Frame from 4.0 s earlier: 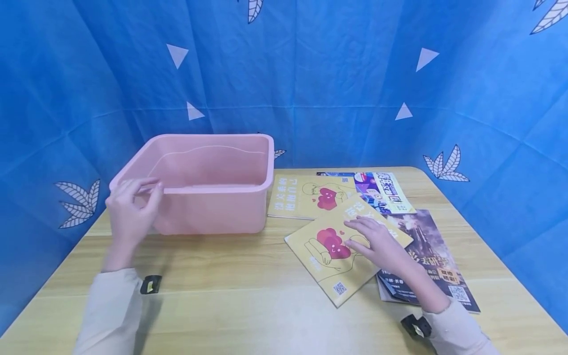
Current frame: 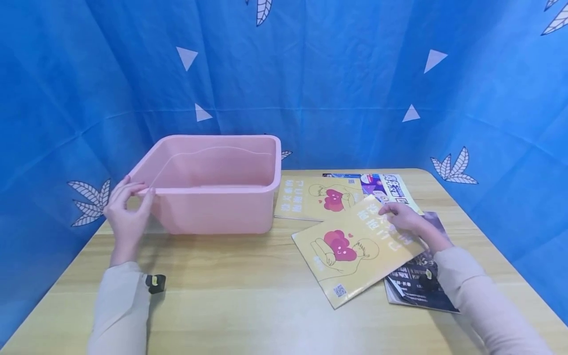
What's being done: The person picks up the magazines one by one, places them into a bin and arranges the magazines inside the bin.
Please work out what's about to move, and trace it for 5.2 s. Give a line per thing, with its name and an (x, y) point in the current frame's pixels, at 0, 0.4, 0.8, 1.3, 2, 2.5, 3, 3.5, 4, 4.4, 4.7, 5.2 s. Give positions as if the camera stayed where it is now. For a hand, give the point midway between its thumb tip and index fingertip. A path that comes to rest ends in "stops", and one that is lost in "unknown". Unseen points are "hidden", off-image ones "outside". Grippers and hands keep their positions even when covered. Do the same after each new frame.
yellow magazine with heart: (354, 248) (359, 240) (358, 219) (344, 183) (309, 156) (276, 154) (241, 150) (217, 152) (230, 184) stops
right hand: (381, 217) (390, 208) (393, 201) (384, 185) (354, 163) (324, 154) (288, 142) (264, 143) (247, 146) (260, 145) (276, 150) (301, 154)

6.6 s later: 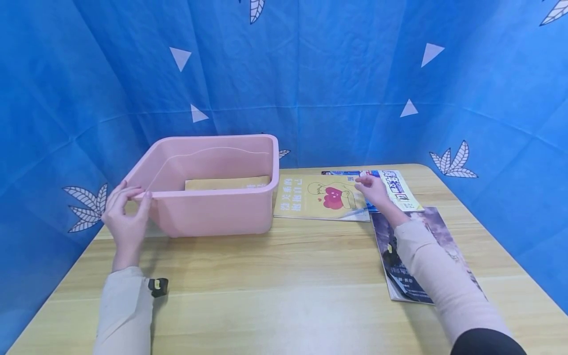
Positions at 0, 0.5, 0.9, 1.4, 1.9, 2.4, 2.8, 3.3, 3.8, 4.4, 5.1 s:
yellow magazine with heart: (319, 196) (319, 196) (319, 196) (318, 197) (318, 197) (319, 196) (320, 193) (327, 180) (340, 157) (336, 139) (288, 137)
right hand: (354, 183) (357, 194) (351, 197) (349, 193) (354, 190) (351, 191) (354, 188) (365, 175) (379, 159) (378, 147) (333, 141)

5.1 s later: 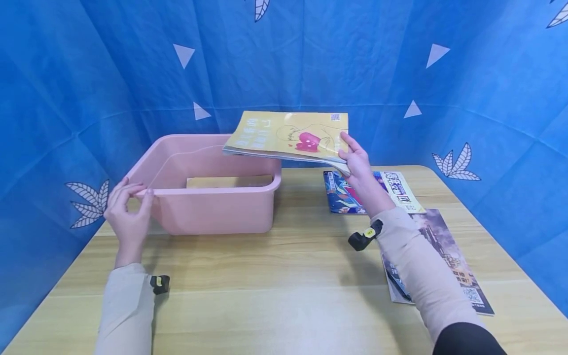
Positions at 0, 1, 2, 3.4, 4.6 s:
pink plastic bin: (208, 185) hidden (207, 185) (243, 184) (269, 183)
yellow magazine with heart: (292, 136) (236, 148) (274, 180) stops
right hand: (337, 141) (278, 138) (276, 146) (399, 187) (400, 199)

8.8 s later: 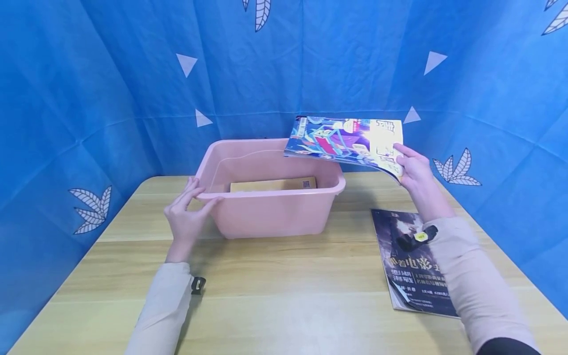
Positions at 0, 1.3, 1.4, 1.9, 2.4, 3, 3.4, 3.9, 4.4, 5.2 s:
colorful blue cartoon magazine: (347, 141) (270, 159) (270, 163) (275, 185) stops
right hand: (393, 149) (310, 147) (307, 150) (315, 148) (327, 150) (348, 169) (358, 182) (381, 201) (392, 218) (396, 227)

